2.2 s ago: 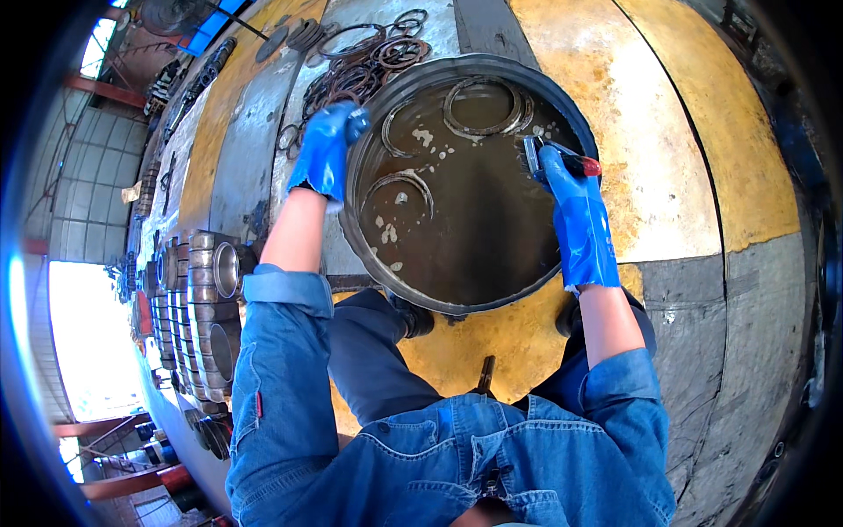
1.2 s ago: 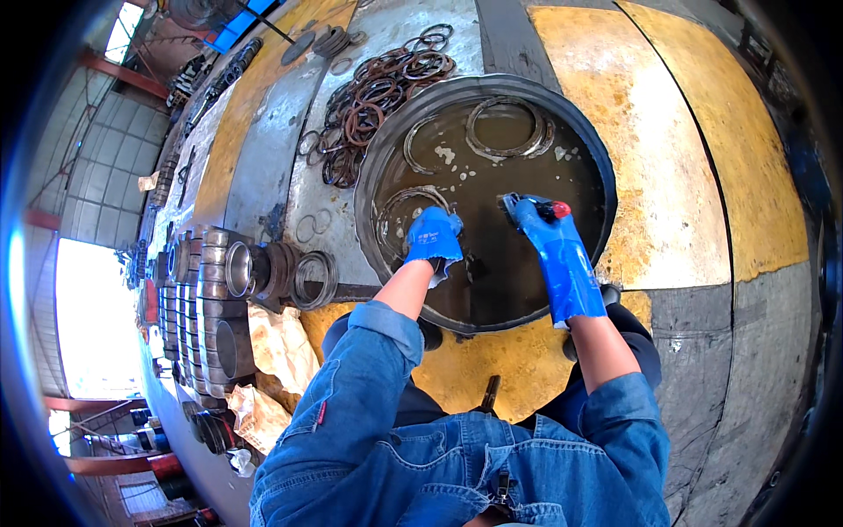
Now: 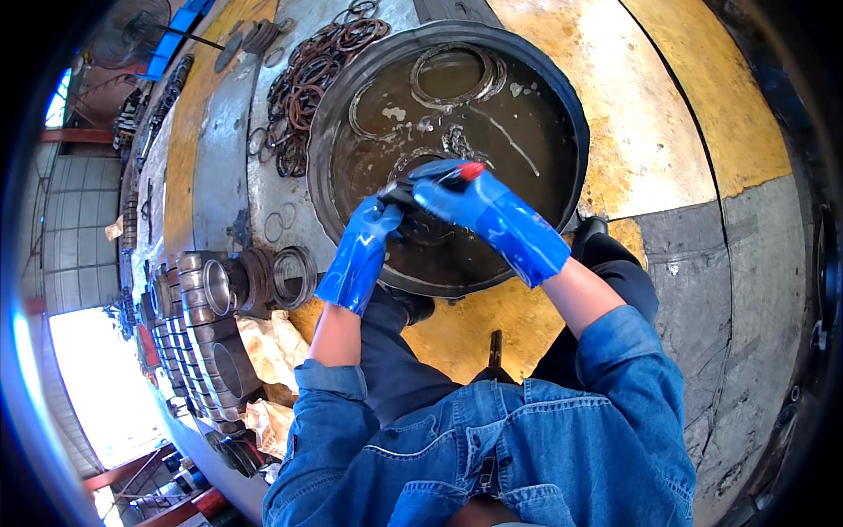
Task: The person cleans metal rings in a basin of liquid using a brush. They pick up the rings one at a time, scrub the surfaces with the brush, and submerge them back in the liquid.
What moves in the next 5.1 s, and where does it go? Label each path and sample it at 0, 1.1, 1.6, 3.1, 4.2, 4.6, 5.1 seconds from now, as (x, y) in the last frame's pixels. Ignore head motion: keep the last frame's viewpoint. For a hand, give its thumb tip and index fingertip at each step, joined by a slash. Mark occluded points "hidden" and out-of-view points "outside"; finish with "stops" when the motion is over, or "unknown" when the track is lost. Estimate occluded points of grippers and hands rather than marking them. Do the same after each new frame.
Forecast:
paintbrush with red-tipped black handle: (428, 184) (481, 146) (426, 221) (486, 148) (461, 204) (464, 187) (474, 179)
dark metal ring: (424, 198) (425, 193) (421, 193) (428, 199) (434, 180) (429, 185) (427, 184)
left hand: (401, 201)/(406, 203) (403, 185)/(413, 192) (395, 181)/(407, 194) (417, 187)/(420, 193) (420, 185)/(419, 183) (418, 180)/(420, 184) (415, 180)/(416, 181)
right hand: (428, 179)/(422, 175) (465, 149)/(465, 154) (427, 232)/(413, 221) (478, 151)/(478, 164) (447, 195)/(448, 206) (467, 184)/(459, 166) (470, 182)/(475, 186)

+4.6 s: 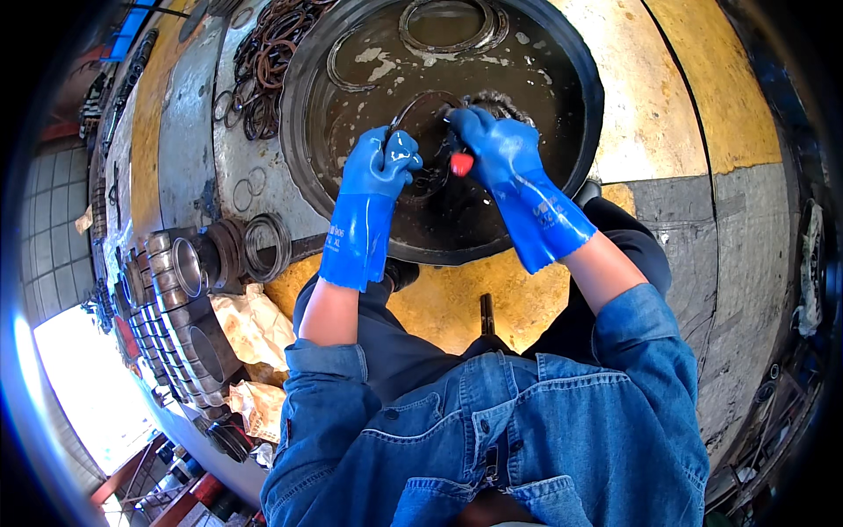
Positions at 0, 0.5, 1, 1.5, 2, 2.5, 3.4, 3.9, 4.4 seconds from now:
paintbrush with red-tipped black handle: (458, 145) (467, 136) (452, 166) (462, 161) (448, 199) (483, 188) (486, 185) (461, 128) (445, 159)
dark metal ring: (424, 142) (421, 140) (425, 135) (422, 183) (440, 200) (452, 185) (461, 184) (409, 154) (415, 157)
left hand: (406, 136)/(408, 141) (403, 136)/(403, 138) (399, 139)/(400, 139) (415, 136)/(414, 151) (463, 141)/(444, 157) (446, 205)/(440, 203) (451, 216)/(441, 216) (386, 135)/(385, 138) (388, 146)/(395, 150)
right hand: (461, 142)/(453, 121) (464, 139)/(467, 144) (441, 160)/(448, 167) (448, 174)/(456, 172) (457, 218)/(458, 210) (476, 201)/(473, 203) (478, 203)/(483, 207) (466, 137)/(467, 125) (445, 146)/(425, 127)

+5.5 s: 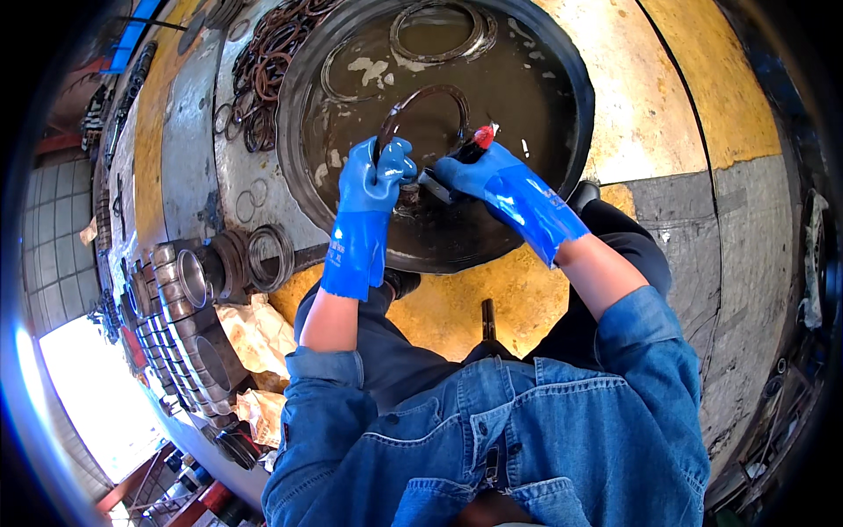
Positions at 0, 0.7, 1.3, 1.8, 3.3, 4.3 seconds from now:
paintbrush with red-tipped black handle: (454, 162) (469, 139) (460, 120) (508, 118) (453, 152) (442, 184)
dark metal ring: (423, 136) (408, 148) (424, 160) (416, 152) (426, 134) (428, 150)
left hand: (398, 146)/(400, 146) (388, 148)/(390, 148) (413, 169)/(408, 155) (389, 156)/(390, 149) (399, 141)/(401, 134) (374, 146)/(380, 142)
right hand: (441, 165)/(449, 172) (465, 140)/(470, 136) (440, 109)/(442, 117) (505, 104)/(502, 100) (455, 154)/(463, 150) (432, 193)/(434, 185)

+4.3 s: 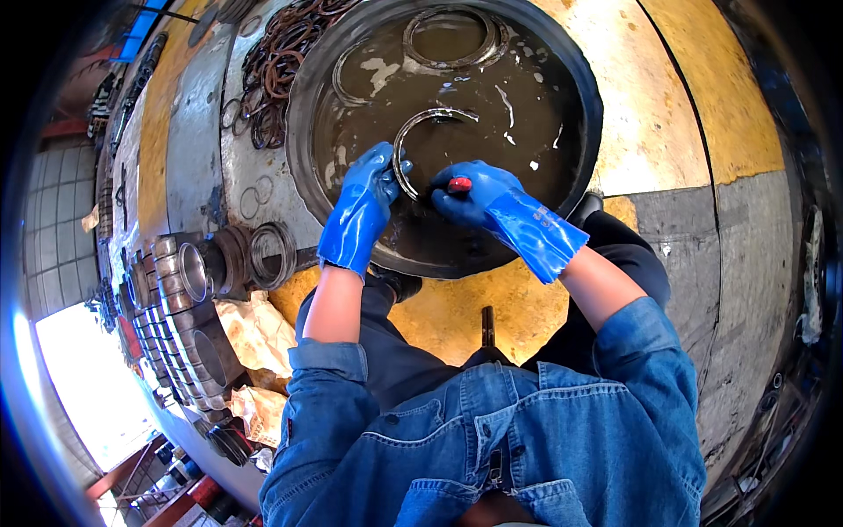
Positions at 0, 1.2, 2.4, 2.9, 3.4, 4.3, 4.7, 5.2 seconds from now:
paintbrush with red-tipped black handle: (450, 190) (461, 139) (474, 118) (471, 131) (465, 155) (480, 133) (462, 167) (452, 184)
dark metal ring: (437, 155) (419, 152) (409, 159) (405, 168) (400, 158) (408, 155) (407, 154) (420, 156)
left hand: (384, 149)/(390, 145) (394, 160)/(395, 148) (384, 152)/(385, 141) (376, 149)/(384, 141) (367, 147)/(376, 135) (380, 143)/(390, 129) (382, 146)/(387, 132) (397, 150)/(402, 134)
right hand: (441, 198)/(442, 191) (441, 146)/(433, 132) (458, 125)/(454, 121) (454, 135)/(454, 124) (455, 158)/(465, 163) (465, 142)/(464, 141) (448, 167)/(449, 173) (438, 175)/(437, 181)

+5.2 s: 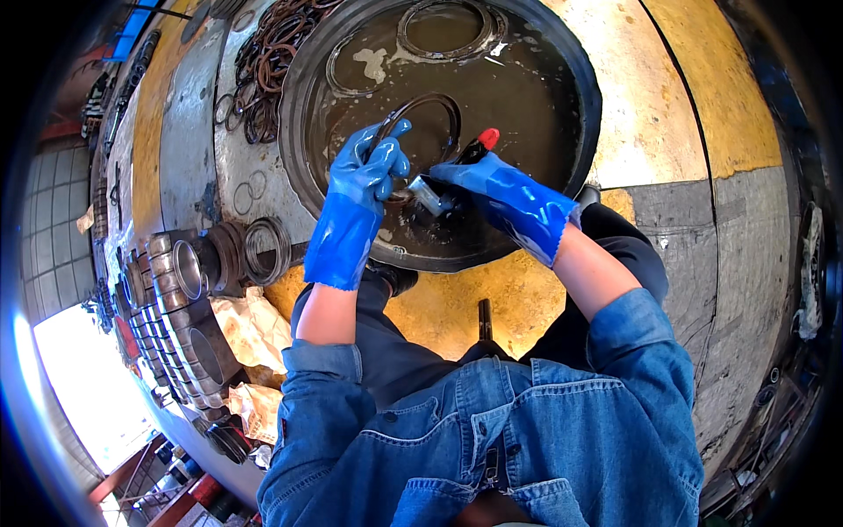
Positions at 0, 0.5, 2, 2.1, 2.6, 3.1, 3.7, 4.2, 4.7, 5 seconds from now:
paintbrush with red-tipped black handle: (448, 177) (466, 155) (455, 162) (455, 166) (454, 113) (452, 168) (478, 145) (486, 120) (468, 131) (464, 164)
dark metal ring: (415, 148) (393, 118) (381, 132) (377, 136) (410, 152) (386, 130) (405, 144) (387, 155) (388, 136) (385, 132)
left hand: (391, 142)/(396, 126) (324, 132)/(342, 111) (349, 128)/(354, 114) (344, 129)/(348, 115) (377, 138)/(384, 126) (350, 131)/(354, 115) (375, 141)/(365, 110) (359, 134)/(366, 129) (359, 129)/(368, 117) (363, 128)/(364, 116)
right hand: (433, 167)/(432, 173) (445, 144)/(445, 154) (444, 153)/(452, 168) (443, 157)/(452, 172) (446, 116)/(439, 104) (447, 155)/(446, 164) (463, 149)/(470, 143) (466, 120)/(466, 119) (461, 126)/(460, 133) (460, 148)/(458, 163)

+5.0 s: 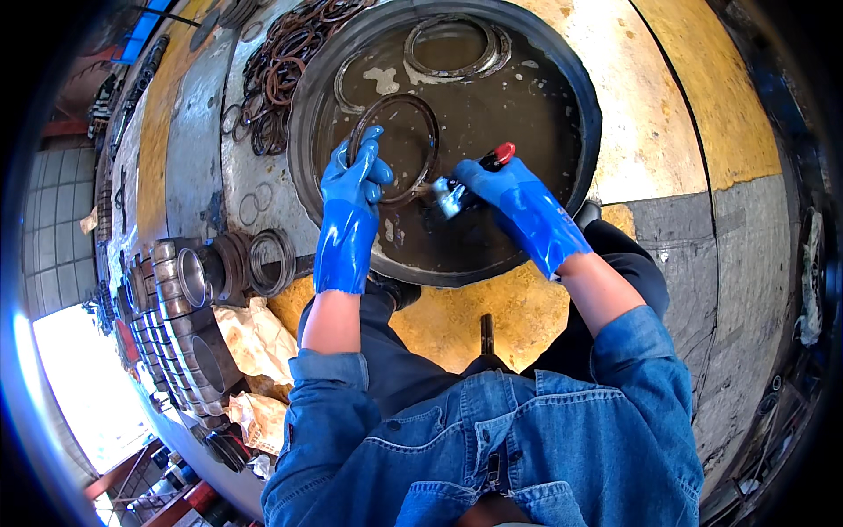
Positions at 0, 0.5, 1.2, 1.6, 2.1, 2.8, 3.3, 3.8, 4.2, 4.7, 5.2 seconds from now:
paintbrush with red-tipped black handle: (469, 182) (470, 130) (471, 166) (455, 187) (441, 197) (481, 134) (455, 192) (481, 123) (462, 180) (471, 172) (468, 169)
dark metal ring: (393, 149) (410, 156) (427, 156) (432, 159) (408, 154) (400, 167) (393, 151) (405, 159) (402, 152) (405, 130) (436, 171)
left hand: (372, 145)/(373, 132) (382, 148)/(388, 137) (408, 154)/(411, 142) (407, 161)/(414, 147) (380, 147)/(383, 138) (365, 154)/(376, 144) (365, 147)/(371, 135) (373, 153)/(381, 140) (375, 150)/(381, 135) (356, 143)/(366, 124) (420, 182)/(425, 156)
right hand: (465, 166)/(463, 180) (463, 134)/(460, 128) (465, 160)/(468, 167) (449, 178)/(450, 187) (439, 181)/(445, 193) (472, 133)/(467, 132) (449, 183)/(455, 195) (472, 124)/(468, 122) (456, 171)/(458, 181) (458, 157)/(459, 167) (461, 170)/(464, 156)

